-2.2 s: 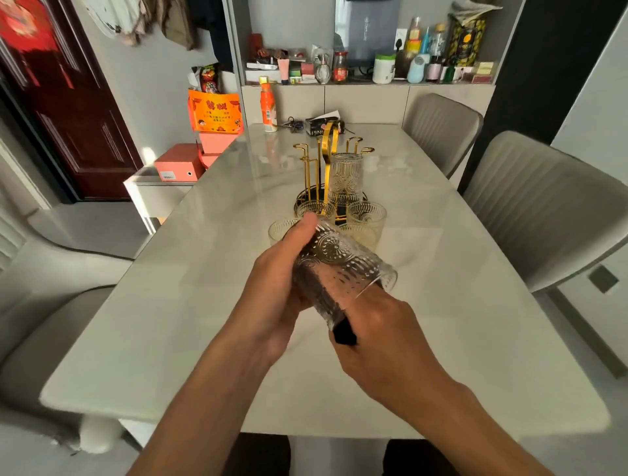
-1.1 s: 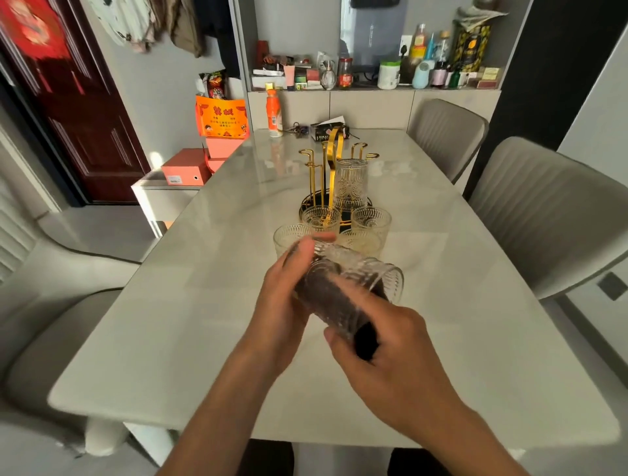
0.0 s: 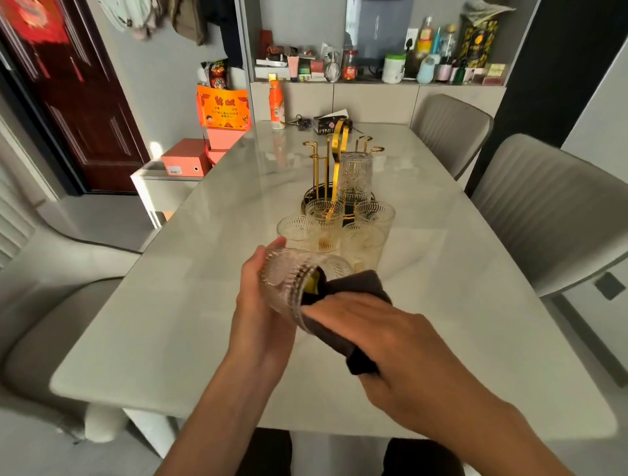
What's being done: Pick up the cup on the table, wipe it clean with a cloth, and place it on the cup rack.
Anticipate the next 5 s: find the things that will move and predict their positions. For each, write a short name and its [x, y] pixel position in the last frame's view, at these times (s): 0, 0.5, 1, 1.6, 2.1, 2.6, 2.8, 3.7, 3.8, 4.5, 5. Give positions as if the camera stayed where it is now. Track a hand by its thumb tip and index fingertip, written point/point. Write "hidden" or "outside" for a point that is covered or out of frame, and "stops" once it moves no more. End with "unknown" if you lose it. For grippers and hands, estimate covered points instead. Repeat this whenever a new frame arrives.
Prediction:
clear patterned glass cup: [304, 285] [306, 284] [342, 305] [320, 303] [335, 309] [339, 300] [337, 305] [342, 309] [342, 311] [337, 289] [331, 298]
dark gray and yellow cloth: [348, 309] [407, 291] [387, 288] [352, 313] [366, 313] [376, 300] [365, 314] [373, 310] [375, 300] [371, 308] [365, 306]
left hand: [267, 246]/[292, 241] [265, 279]/[296, 269] [353, 317]/[333, 275] [340, 289]/[335, 268] [357, 289]/[341, 267] [332, 268]/[336, 259] [332, 269]/[351, 264] [323, 266]/[335, 264] [320, 262]/[335, 264] [368, 267]/[353, 246] [307, 250]/[350, 258]
right hand: [352, 348]/[304, 308] [423, 278]/[412, 266] [431, 256]/[368, 245] [344, 317]/[346, 256] [370, 278]/[349, 256] [361, 282]/[352, 253] [350, 298]/[361, 245] [351, 289]/[356, 257] [355, 289]/[361, 261] [362, 300]/[368, 246] [354, 294]/[352, 247]

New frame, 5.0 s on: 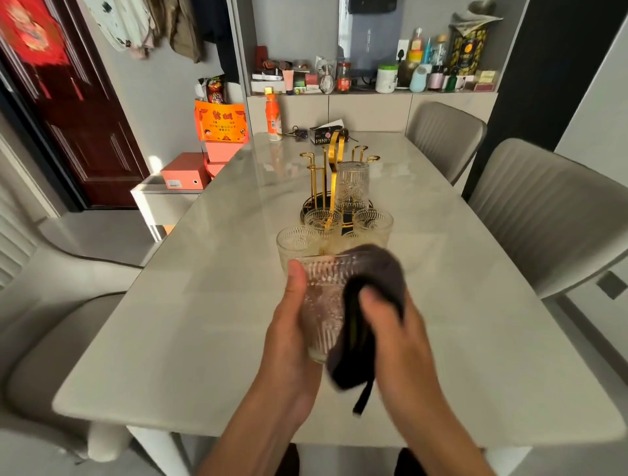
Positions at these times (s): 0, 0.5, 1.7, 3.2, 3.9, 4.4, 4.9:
clear patterned glass cup: [332, 307] [350, 319] [346, 322] [316, 288] [327, 282] [316, 280] [309, 290]
dark gray and yellow cloth: [365, 314] [393, 304] [384, 297] [371, 337] [364, 369] [363, 350] [354, 345]
left hand: [306, 260]/[349, 266] [358, 291]/[357, 267] [356, 287]/[356, 273] [314, 270]/[327, 262] [338, 276]/[321, 264] [306, 257]/[335, 252] [299, 269]/[334, 264]
right hand: [354, 303]/[351, 256] [369, 299]/[362, 276] [363, 281]/[359, 267] [361, 339]/[366, 282] [368, 328]/[365, 295] [353, 327]/[379, 267] [345, 329]/[358, 268]

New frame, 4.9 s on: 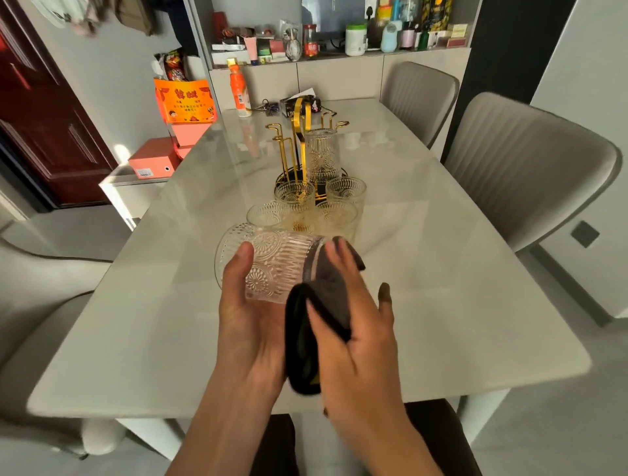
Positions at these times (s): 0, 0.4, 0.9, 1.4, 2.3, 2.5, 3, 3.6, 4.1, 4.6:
clear patterned glass cup: [275, 265] [278, 274] [307, 301] [319, 291] [324, 293] [323, 291] [325, 294] [320, 296] [321, 301] [327, 303]
dark gray and yellow cloth: [319, 314] [330, 301] [344, 298] [345, 333] [358, 304] [348, 325] [367, 293] [360, 313] [361, 292] [341, 351]
left hand: [259, 243]/[301, 236] [262, 251]/[296, 238] [352, 343]/[309, 272] [290, 292]/[286, 250] [292, 253]/[307, 258] [287, 272]/[297, 248] [296, 248]/[318, 256] [284, 251]/[306, 260] [300, 244]/[320, 265] [291, 270]/[307, 250]
right hand: [308, 299]/[319, 235] [319, 280]/[332, 223] [328, 263]/[321, 232] [334, 295]/[321, 282] [344, 299]/[329, 272] [332, 300]/[319, 273] [347, 293]/[337, 265] [336, 298]/[326, 275] [351, 292]/[334, 263] [327, 301]/[318, 280]

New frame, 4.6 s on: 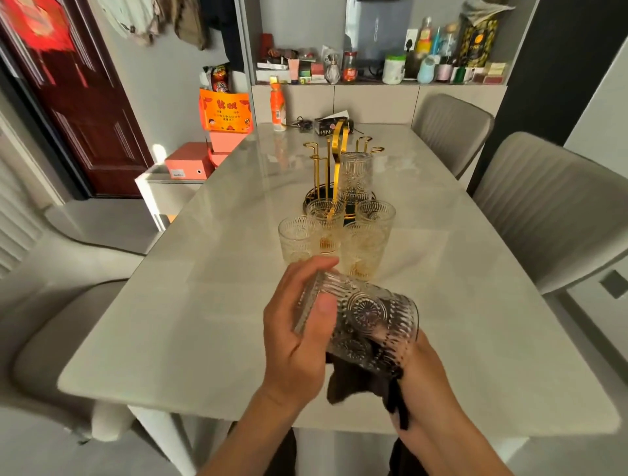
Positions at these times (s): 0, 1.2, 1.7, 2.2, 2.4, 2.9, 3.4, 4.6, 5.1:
clear patterned glass cup: [357, 322] [313, 147] [319, 175] stops
dark gray and yellow cloth: [365, 371] [386, 284] [385, 285] [400, 287] [396, 294] [366, 308] [356, 319] [345, 315] [358, 307]
left hand: [328, 286]/[345, 268] [330, 147]/[311, 116] [334, 172]/[320, 143] [304, 217]/[294, 194] [295, 268]/[283, 246] [366, 322]/[343, 283] [325, 301]/[342, 295] [314, 269]/[308, 244] [317, 322]/[310, 311]
right hand: [356, 320]/[348, 298] [394, 275]/[383, 273] [393, 286]/[388, 276] [374, 307]/[396, 276] [381, 309]/[391, 298] [374, 283]/[361, 269] [379, 288]/[386, 294] [390, 271]/[406, 258] [399, 319]/[397, 314]

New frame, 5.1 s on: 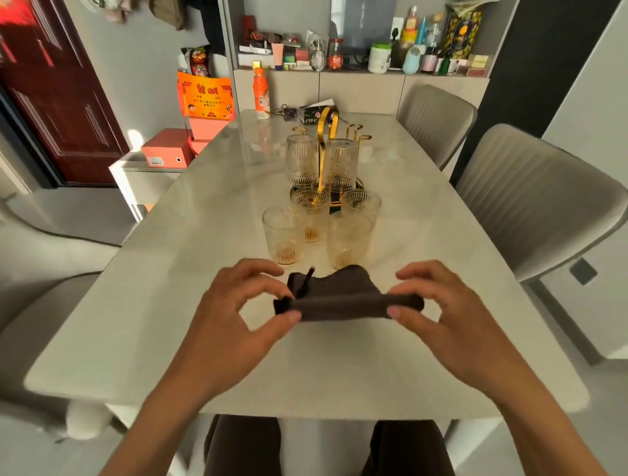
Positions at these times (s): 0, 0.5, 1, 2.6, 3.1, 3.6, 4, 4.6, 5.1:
dark gray and yellow cloth: [343, 297] [340, 321] [335, 318] [415, 284] [367, 308] [365, 326] [362, 314] [378, 313] [338, 315]
clear patterned glass cup: [348, 240] [348, 240] [348, 240] [353, 259] [343, 267] [358, 294] [361, 285] [357, 280] [349, 291]
left hand: [303, 313]/[295, 302] [340, 344]/[332, 311] [326, 308]/[333, 308] [363, 271]/[350, 226] [351, 283]/[335, 230] [356, 324]/[365, 252] [337, 232]/[353, 243] [327, 244]/[347, 234] [339, 243]/[350, 256]
right hand: [385, 309]/[383, 304] [360, 307]/[358, 288] [370, 317]/[376, 314] [378, 337]/[377, 294] [355, 339]/[350, 277] [341, 332]/[329, 304] [327, 332]/[331, 277] [340, 331]/[337, 274] [320, 335]/[307, 296]

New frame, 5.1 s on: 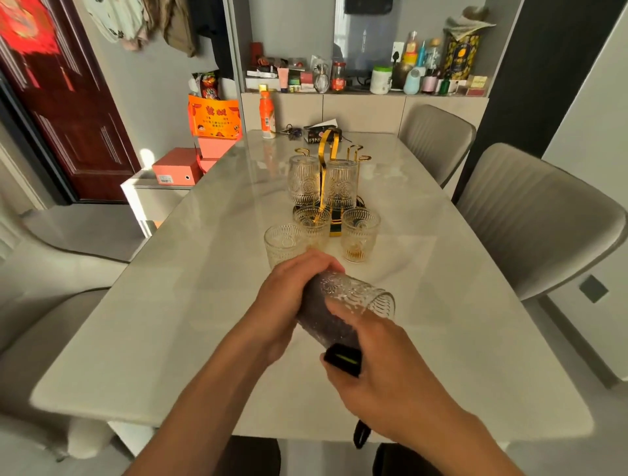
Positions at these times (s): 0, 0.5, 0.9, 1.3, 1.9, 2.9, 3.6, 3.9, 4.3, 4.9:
dark gray and yellow cloth: [334, 334] [348, 328] [326, 334] [344, 327] [349, 317] [354, 341] [395, 258] [357, 326] [361, 321] [351, 318]
clear patterned glass cup: [345, 309] [352, 298] [339, 304] [339, 296] [351, 283] [341, 302] [362, 324] [330, 312] [329, 308] [321, 305]
left hand: [334, 263]/[346, 275] [325, 254]/[342, 259] [304, 261]/[328, 266] [306, 260]/[330, 257] [321, 239]/[340, 242] [334, 287]/[341, 276] [385, 343]/[370, 307] [343, 296]/[358, 289] [337, 279]/[345, 272] [349, 282]/[321, 260]
right hand: [316, 353]/[303, 314] [316, 346]/[319, 309] [298, 355]/[290, 307] [306, 346]/[305, 301] [310, 340]/[312, 286] [341, 367]/[328, 337] [402, 229]/[394, 226] [352, 317]/[349, 273] [336, 309]/[361, 255] [337, 307]/[354, 259]

